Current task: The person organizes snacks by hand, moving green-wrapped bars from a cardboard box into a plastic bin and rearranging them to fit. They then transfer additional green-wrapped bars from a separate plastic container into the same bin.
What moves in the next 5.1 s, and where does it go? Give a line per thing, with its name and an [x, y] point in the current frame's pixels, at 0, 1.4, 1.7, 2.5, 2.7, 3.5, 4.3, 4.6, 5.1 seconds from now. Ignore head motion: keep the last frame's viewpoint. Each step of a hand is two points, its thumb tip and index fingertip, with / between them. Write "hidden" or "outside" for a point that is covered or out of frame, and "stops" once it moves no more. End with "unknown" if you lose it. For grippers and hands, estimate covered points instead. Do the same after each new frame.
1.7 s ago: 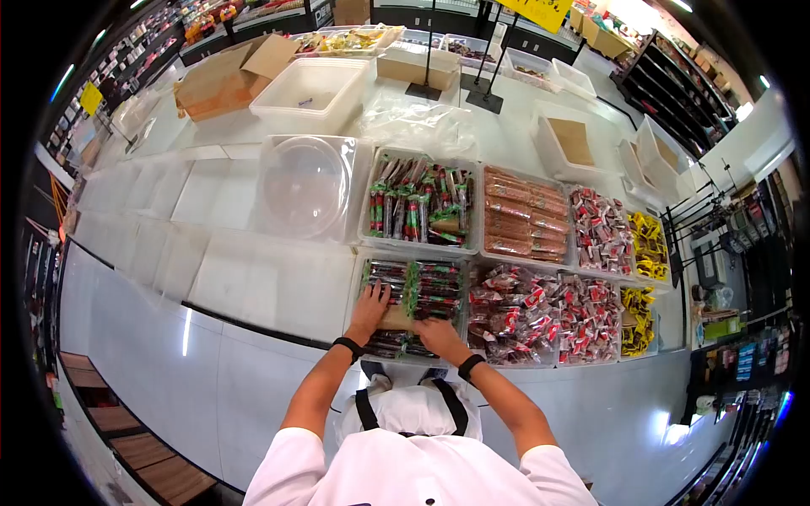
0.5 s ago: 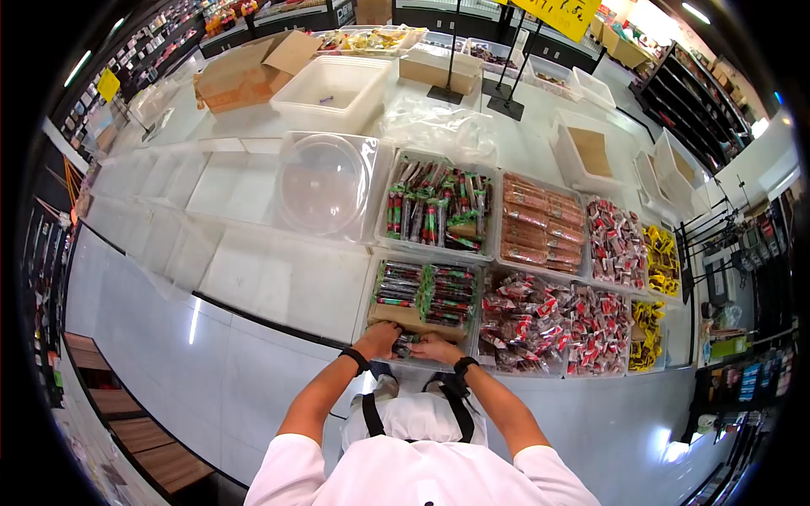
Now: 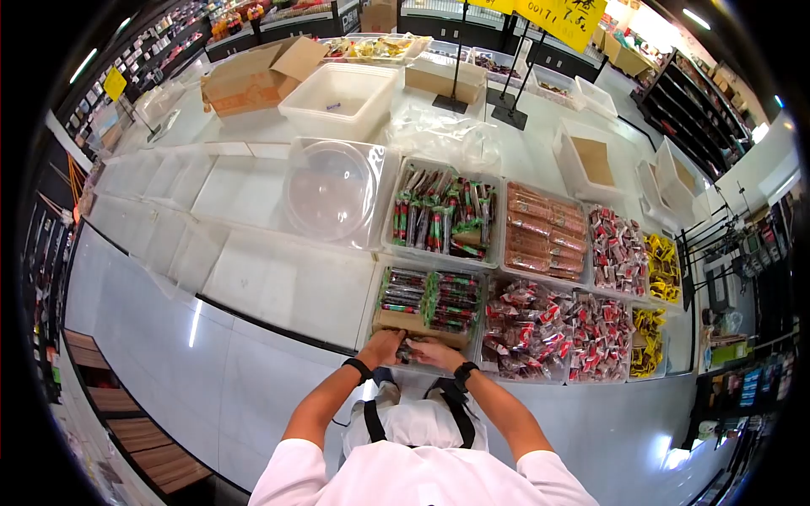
bunch of green-wrapped snack bars: [404, 350] [403, 288] [408, 287] [407, 282] [415, 288] [414, 290] hidden hidden hidden
left hand: [400, 355]/[401, 334] [390, 292]/[390, 272] [385, 289]/[396, 272] [336, 88]/[349, 18] [404, 277]/[413, 263] [405, 293]/[410, 272] [397, 360]/[401, 344] [402, 360]/[403, 344] [403, 361]/[395, 349]
right hand: [408, 336]/[407, 345] [437, 333]/[438, 327] [435, 332]/[435, 329] [437, 328]/[437, 324] [442, 329]/[441, 326] [439, 339]/[439, 334] [420, 356]/[427, 348] [417, 360]/[417, 344] [414, 364]/[414, 347]

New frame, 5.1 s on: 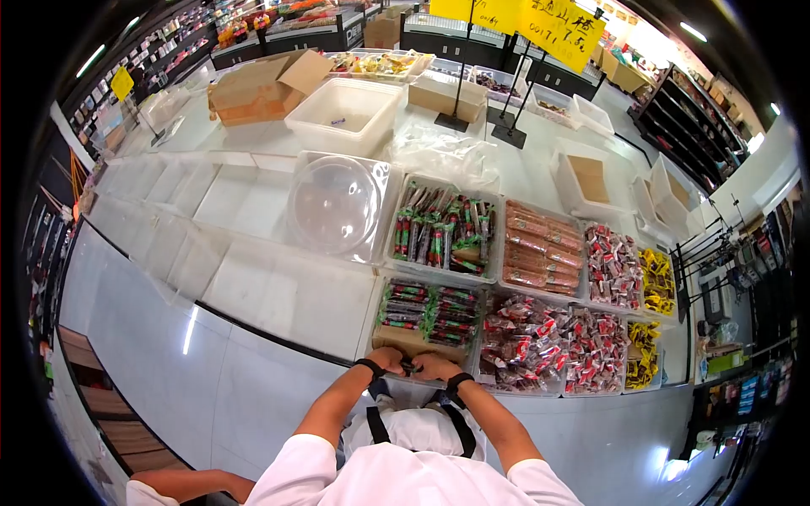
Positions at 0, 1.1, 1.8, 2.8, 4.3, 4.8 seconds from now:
bunch of green-wrapped snack bars: [410, 364] [417, 306] [415, 305] [413, 301] [412, 307] hidden
left hand: [402, 374]/[394, 361] [414, 312]/[419, 282] [400, 308]/[416, 295] [404, 298]/[411, 278] [398, 310]/[402, 305] [403, 340]/[408, 332]
right hand: [413, 376]/[413, 360] [445, 342]/[446, 328] [449, 337]/[449, 328] [451, 337]/[449, 331] [450, 338]/[449, 332] [442, 355]/[440, 347]

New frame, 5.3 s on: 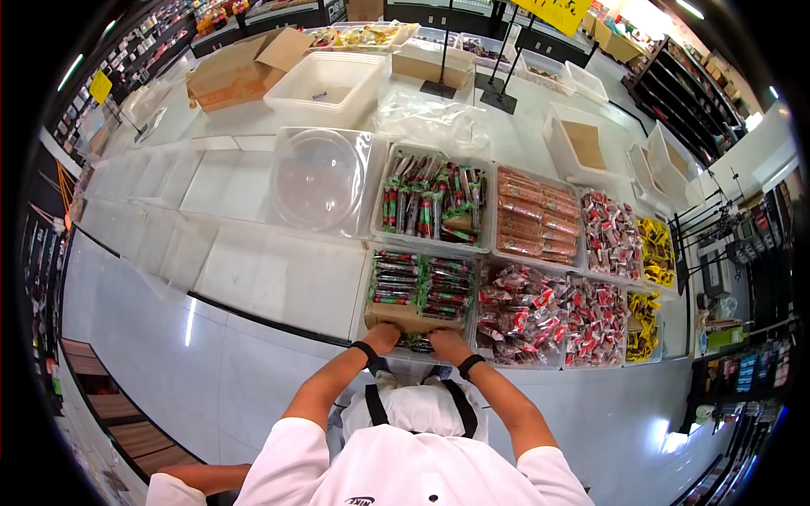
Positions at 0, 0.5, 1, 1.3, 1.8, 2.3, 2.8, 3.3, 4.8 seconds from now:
handful of green-wrapped snack bars: [399, 340] [397, 342] [390, 295] [396, 274] [392, 281] hidden hidden hidden hidden
handful of green-wrapped snack bars: [424, 343] [423, 343] [426, 340] [426, 317] [400, 261] hidden hidden hidden hidden
left hand: [390, 343]/[389, 338] [393, 347]/[394, 334] [392, 304]/[395, 290] [389, 279]/[397, 268] [390, 296]/[381, 270] [387, 295]/[379, 266] [395, 319]/[395, 281] [396, 312]/[392, 274] [419, 336]/[413, 343]
right hand: [434, 351]/[436, 340] [436, 342]/[437, 342] [437, 343]/[441, 337] [430, 326]/[434, 315] [410, 266]/[411, 254] [403, 279]/[393, 259] [405, 285]/[403, 259] [417, 310]/[418, 301] [434, 349]/[432, 335]

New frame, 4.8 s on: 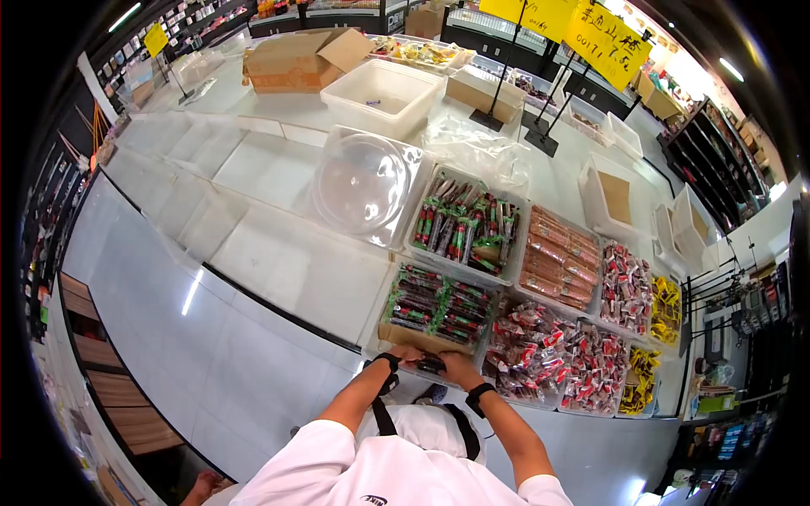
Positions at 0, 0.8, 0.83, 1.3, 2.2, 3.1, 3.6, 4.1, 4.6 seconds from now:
small bunch of green-wrapped snack bars: [429, 362] [430, 359] [429, 358] [419, 336] [405, 313] [412, 310] [414, 309] [414, 309] hidden
left hand: [426, 354]/[419, 361] [430, 358]/[426, 355] [429, 357]/[425, 355] [411, 327]/[413, 330] [402, 325]/[390, 309] [406, 328]/[403, 310] [409, 327]/[408, 314] stops
right hand: [440, 369]/[440, 355] [435, 369]/[437, 350] [434, 368]/[436, 348] [424, 349]/[423, 319] [417, 321]/[413, 303] [429, 296]/[424, 278] [435, 303]/[432, 286] [435, 300]/[429, 289] [461, 321]/[460, 307]

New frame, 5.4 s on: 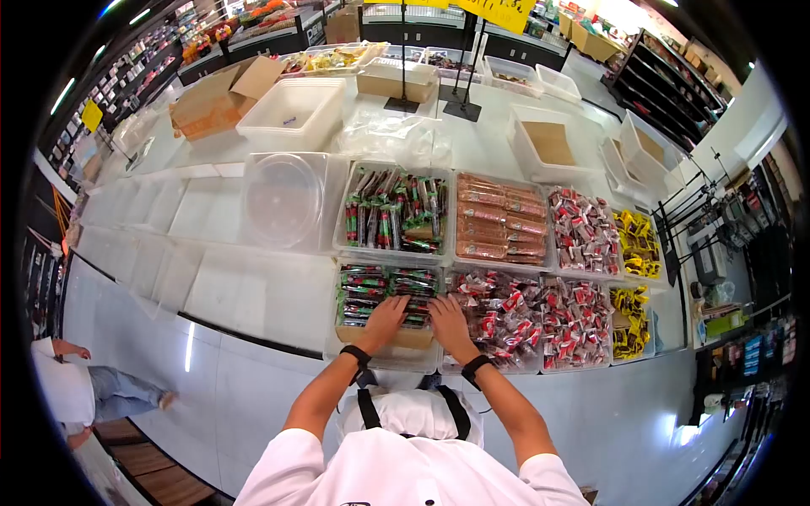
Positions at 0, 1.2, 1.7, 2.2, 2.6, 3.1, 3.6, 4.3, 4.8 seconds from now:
left hand: [404, 312]/[407, 295] [359, 324]/[360, 318] [354, 330]/[358, 320] [353, 327]/[356, 317] [354, 315]/[355, 304] [360, 326]/[366, 311] [351, 320]/[355, 305] [350, 314]/[353, 298] [347, 317]/[350, 300]
right hand: [435, 317]/[431, 303] [366, 289]/[363, 275] [366, 297]/[362, 282] [387, 279]/[382, 267] [412, 289]/[405, 275] [379, 287]/[373, 268] [363, 290]/[359, 278] [370, 303]/[366, 288] [366, 309]/[364, 291]

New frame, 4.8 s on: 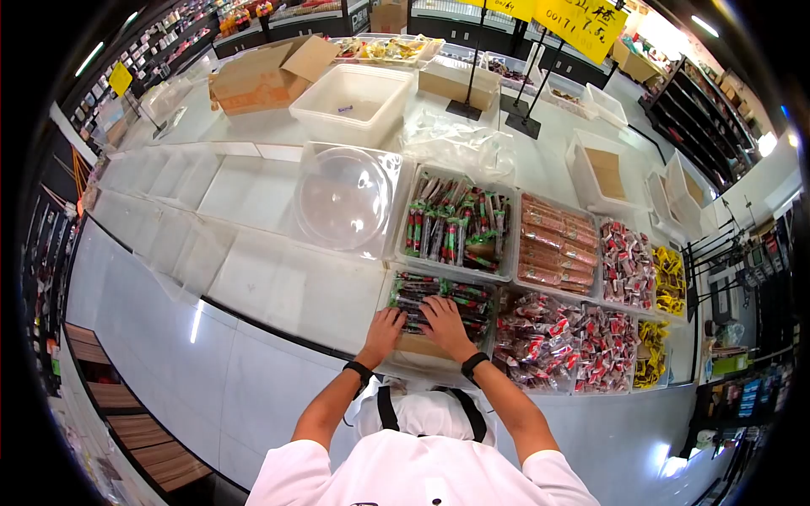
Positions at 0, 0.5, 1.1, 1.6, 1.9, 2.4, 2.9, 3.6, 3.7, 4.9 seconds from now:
left hand: [399, 327]/[405, 311] [400, 328]/[407, 312] [408, 329]/[407, 315] [407, 328]/[405, 313] [407, 328]/[403, 310] [405, 327]/[402, 308] [423, 248]/[416, 226] [449, 240]/[415, 217] [452, 240]/[417, 220] [455, 227]/[447, 220]
right hand: [423, 322]/[423, 305] [439, 309]/[434, 301] [427, 294]/[421, 283] [423, 296]/[417, 283] [434, 299]/[423, 285] [433, 294]/[431, 283] [451, 242]/[471, 238] [438, 251]/[468, 238] [439, 251]/[468, 237] [437, 250]/[465, 226]

